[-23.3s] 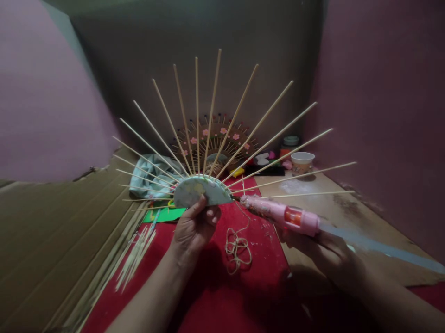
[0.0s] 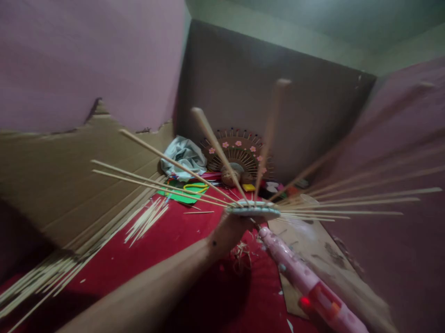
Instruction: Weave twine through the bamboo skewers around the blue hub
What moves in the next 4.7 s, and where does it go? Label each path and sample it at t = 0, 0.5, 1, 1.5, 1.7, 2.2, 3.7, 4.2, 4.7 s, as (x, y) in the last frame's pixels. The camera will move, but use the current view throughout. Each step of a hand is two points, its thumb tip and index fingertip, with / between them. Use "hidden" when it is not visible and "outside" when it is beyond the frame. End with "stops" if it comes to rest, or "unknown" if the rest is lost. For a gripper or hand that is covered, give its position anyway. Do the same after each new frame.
blue semicircular hub with bamboo skewers: (253, 210) (236, 183) (242, 187) (242, 192) (244, 192) (250, 204) hidden (254, 197) (265, 200)
pink hot glue gun: (310, 285) (328, 256) (340, 274) stops
length of twine: (241, 256) (241, 256) (241, 256) (248, 250) (251, 250) (258, 250) (230, 261) (220, 261) (232, 286)
left hand: (264, 215)/(268, 214) (247, 192)/(240, 189) (246, 194)/(240, 192) (248, 198)/(243, 194) (251, 200)/(246, 198) (257, 215)/(262, 212) unknown
right hand: (301, 286)/(288, 252) (335, 266)/(328, 246) (285, 243)/(283, 219) (271, 219)/(264, 216) (275, 223)/(267, 220) (287, 219)/(283, 228) (240, 219)/(241, 221) (269, 233)/(266, 225) unknown

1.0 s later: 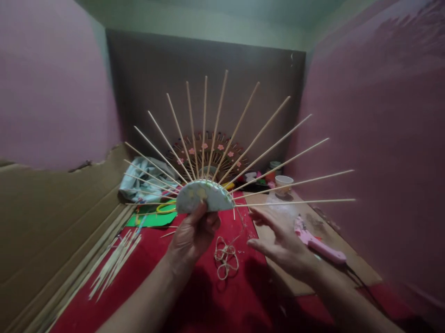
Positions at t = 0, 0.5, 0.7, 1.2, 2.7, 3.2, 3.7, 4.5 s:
blue semicircular hub with bamboo skewers: (204, 196) (205, 200) (206, 200) (215, 211) hidden (216, 203) (227, 202) (246, 201)
length of twine: (225, 258) (229, 255) (231, 254) (236, 253) (201, 281) (187, 286) (203, 309) (201, 274)
left hand: (209, 202)/(204, 201) (212, 205)/(207, 203) (215, 207)/(211, 205) (225, 219)/(228, 215) unknown
right hand: (256, 237)/(252, 213) (237, 219)/(232, 218) (241, 223)/(234, 221) (252, 214)/(251, 223) (204, 232)/(199, 236) (236, 235)/(234, 227) unknown

